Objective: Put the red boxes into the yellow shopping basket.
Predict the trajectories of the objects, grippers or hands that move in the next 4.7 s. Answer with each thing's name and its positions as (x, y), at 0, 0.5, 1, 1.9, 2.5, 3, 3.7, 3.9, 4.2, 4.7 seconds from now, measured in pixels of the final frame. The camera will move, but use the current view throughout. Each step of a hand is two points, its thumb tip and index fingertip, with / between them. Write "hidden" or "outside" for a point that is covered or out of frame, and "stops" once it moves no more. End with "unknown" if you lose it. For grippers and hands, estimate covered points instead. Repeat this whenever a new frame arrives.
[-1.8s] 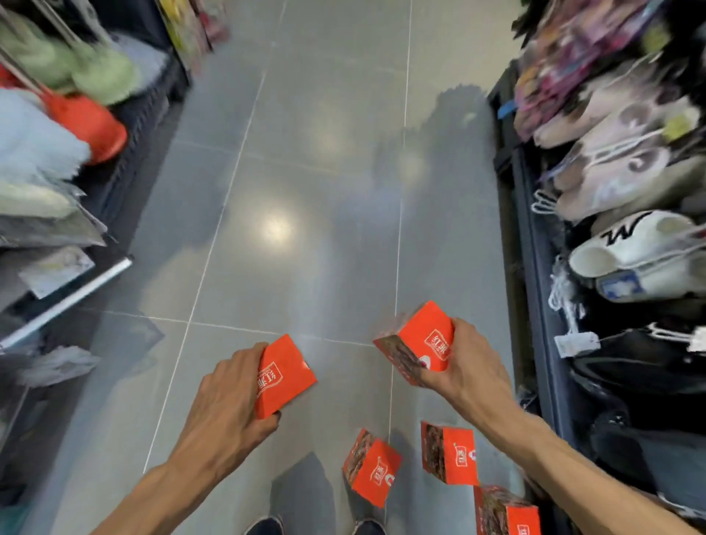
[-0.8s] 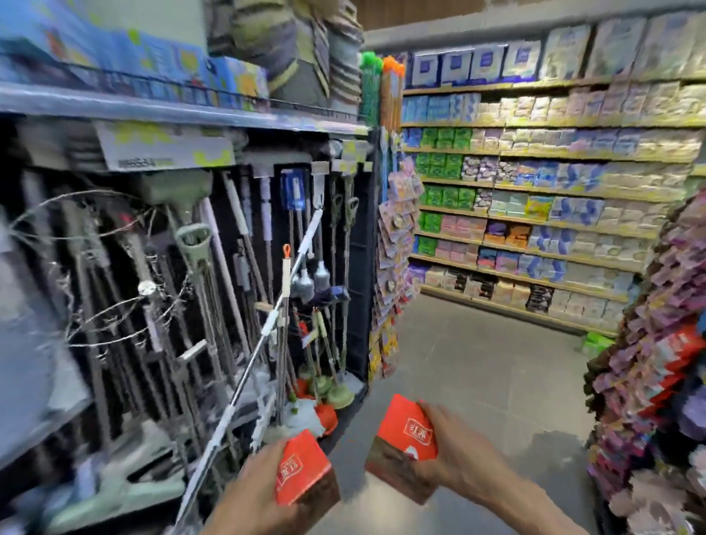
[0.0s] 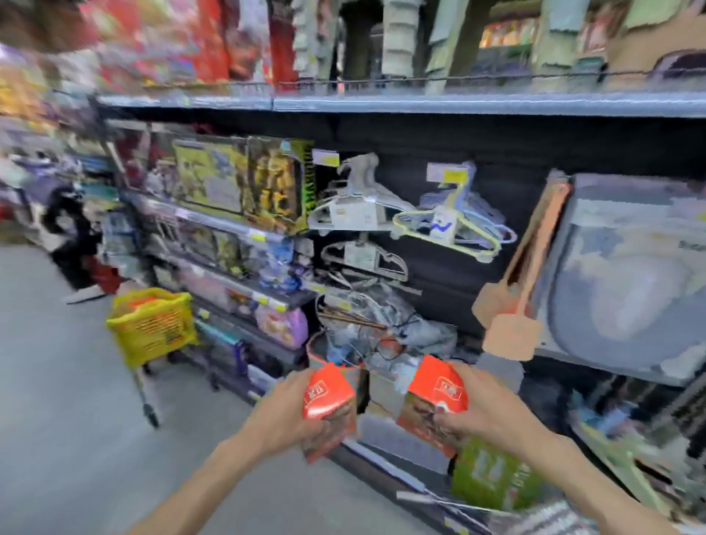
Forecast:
red box: (329, 408) (48, 387) outside outside (58, 226) (114, 250) (141, 315) stops
red box: (434, 403) (157, 342) (45, 288) (21, 224) (89, 221) (117, 241) (138, 293) (139, 297) (138, 299) (141, 308)
left hand: (324, 433)/(324, 387) (49, 391)/(31, 356) outside outside (56, 226)/(68, 218) (107, 252)/(123, 247) (130, 314)/(150, 309) (128, 317)/(147, 313) (127, 311)/(144, 311) (125, 312)/(143, 310)
right hand: (434, 416)/(439, 368) (157, 349)/(170, 319) (45, 292)/(47, 271) (21, 228)/(29, 216) (86, 225)/(106, 218) (115, 245)/(138, 245) (126, 299)/(148, 296) (127, 304)/(148, 300) (125, 306)/(146, 303) (128, 316)/(150, 310)

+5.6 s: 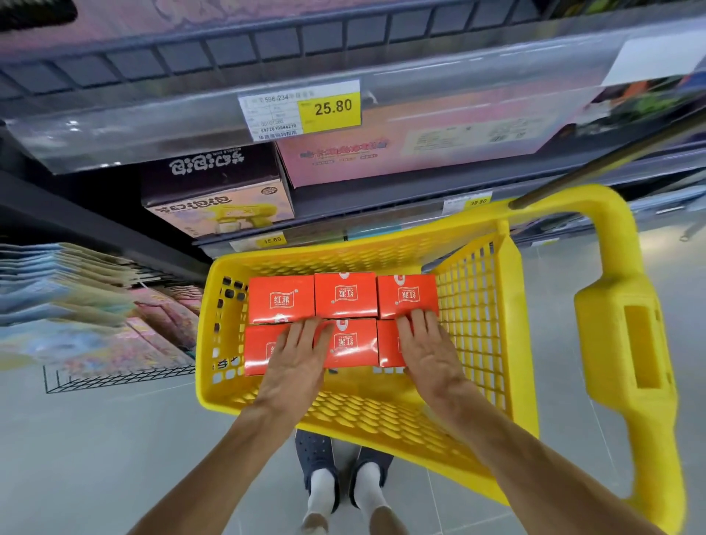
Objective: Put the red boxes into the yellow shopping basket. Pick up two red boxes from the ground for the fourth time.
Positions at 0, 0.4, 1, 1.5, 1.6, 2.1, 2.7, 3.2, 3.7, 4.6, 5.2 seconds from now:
red box: (350, 343) (360, 367) hidden hidden hidden hidden hidden hidden hidden hidden hidden
red box: (397, 343) (421, 368) hidden hidden hidden hidden hidden hidden hidden hidden hidden
left hand: (311, 375)/(327, 329) (363, 357)/(367, 302) unknown
right hand: (419, 372)/(407, 329) (442, 365)/(449, 314) unknown

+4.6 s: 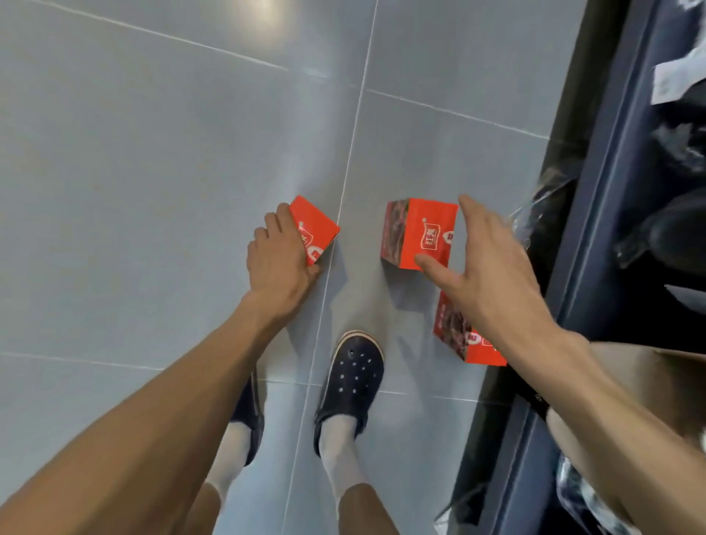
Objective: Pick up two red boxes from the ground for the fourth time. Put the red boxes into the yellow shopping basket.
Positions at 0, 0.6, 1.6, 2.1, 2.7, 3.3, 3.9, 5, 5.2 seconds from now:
red box: (311, 229) (257, 250) hidden hidden hidden hidden hidden hidden hidden
left hand: (323, 260)/(286, 213) (251, 298)/(229, 225) unknown
right hand: (422, 256)/(470, 196) (394, 235)/(455, 235) unknown

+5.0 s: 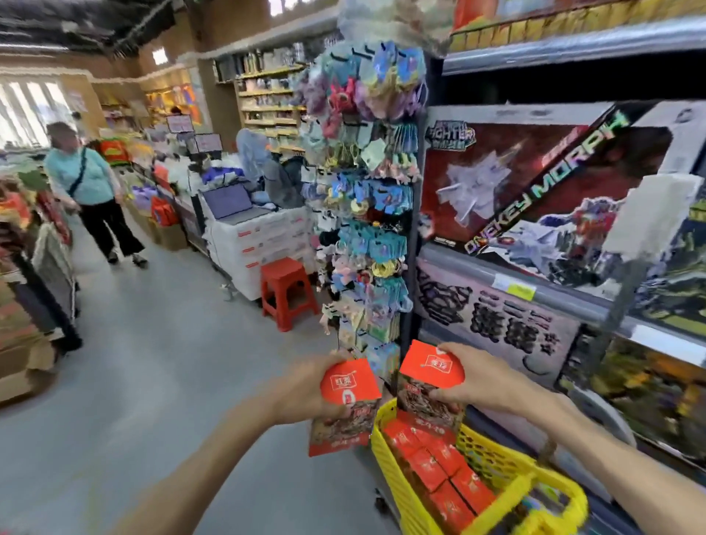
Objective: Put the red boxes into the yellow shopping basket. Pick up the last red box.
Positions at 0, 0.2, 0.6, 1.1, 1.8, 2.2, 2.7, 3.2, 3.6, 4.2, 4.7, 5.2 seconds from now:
red box: (346, 405) (360, 366) (399, 352) (444, 406) (451, 429) (453, 428) (453, 419) hidden hidden hidden hidden hidden
red box: (431, 388) (433, 367) (452, 367) (465, 407) (474, 445) (478, 456) (478, 448) hidden hidden hidden hidden hidden
left hand: (350, 410)/(347, 356) (362, 372)/(365, 332) (397, 360)/(415, 334) (438, 416)/(456, 396) (442, 436)/(466, 417) (443, 435)/(467, 416) (450, 429)/(470, 410) (498, 434)/(547, 431) outside unknown
right hand: (429, 397)/(436, 351) (428, 371)/(444, 336) (442, 371)/(472, 346) (450, 399)/(489, 412) (461, 455)/(487, 441) (468, 467)/(488, 449) (469, 453)/(500, 440) (537, 488)/(616, 513) unknown

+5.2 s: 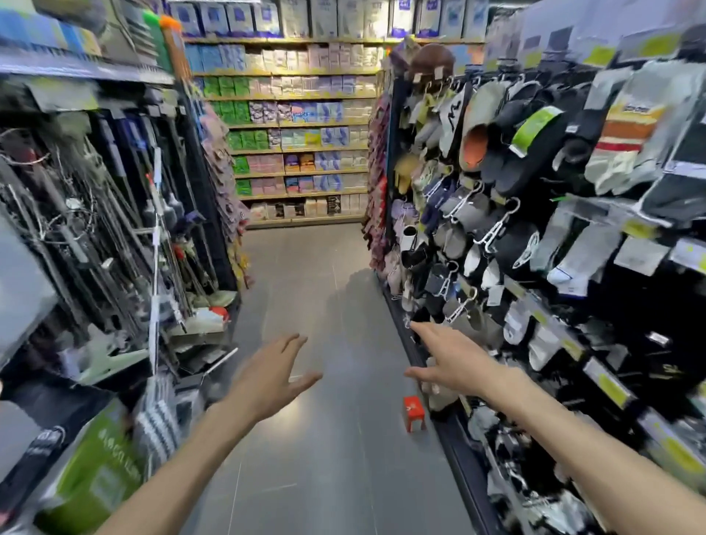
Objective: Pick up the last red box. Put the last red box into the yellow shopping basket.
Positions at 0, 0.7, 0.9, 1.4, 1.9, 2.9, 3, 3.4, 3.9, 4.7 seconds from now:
red box: (414, 413) (414, 413) (414, 413) (414, 413) (412, 409) (347, 277) (339, 257) (292, 211) (169, 262) hidden
left hand: (321, 371)/(304, 335) (326, 296)/(317, 293) (332, 309)/(325, 304) (347, 381)/(342, 377) (342, 414)/(338, 407) (315, 296)/(310, 287) (307, 280)/(301, 269) (264, 241)/(250, 226) (165, 326)/(110, 317) unknown
right hand: (404, 372)/(412, 319) (376, 298)/(384, 282) (379, 311)/(388, 299) (391, 386)/(406, 378) (403, 409)/(421, 399) (347, 277)/(349, 264) (339, 256)/(341, 244) (294, 208)/(287, 195) (183, 255)/(139, 238) unknown

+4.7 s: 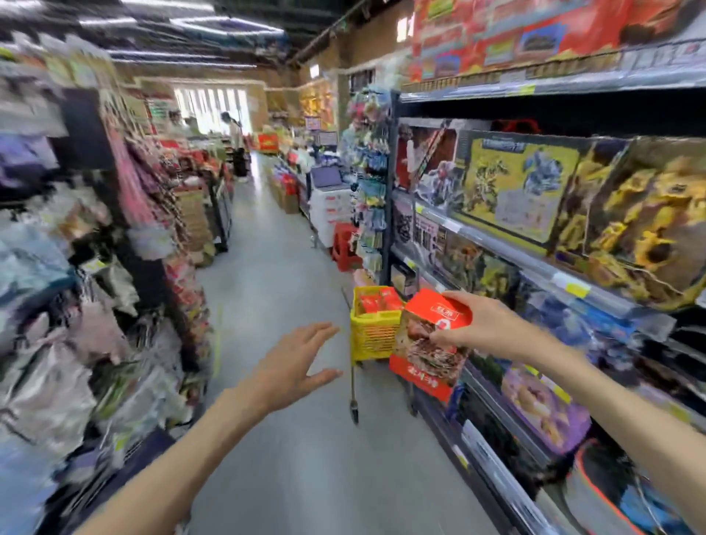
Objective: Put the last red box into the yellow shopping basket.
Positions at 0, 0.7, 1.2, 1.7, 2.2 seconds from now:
red box: (431, 343) (321, 232) (325, 205) (358, 213) (376, 247)
left hand: (341, 369)/(336, 327) (264, 257)/(258, 242) (289, 216)/(291, 207) (330, 218)/(336, 212) (348, 244)/(358, 241)
right hand: (429, 336)/(435, 296) (316, 226)/(320, 210) (319, 198)/(327, 192) (353, 208)/(365, 204) (370, 242)/(387, 241)

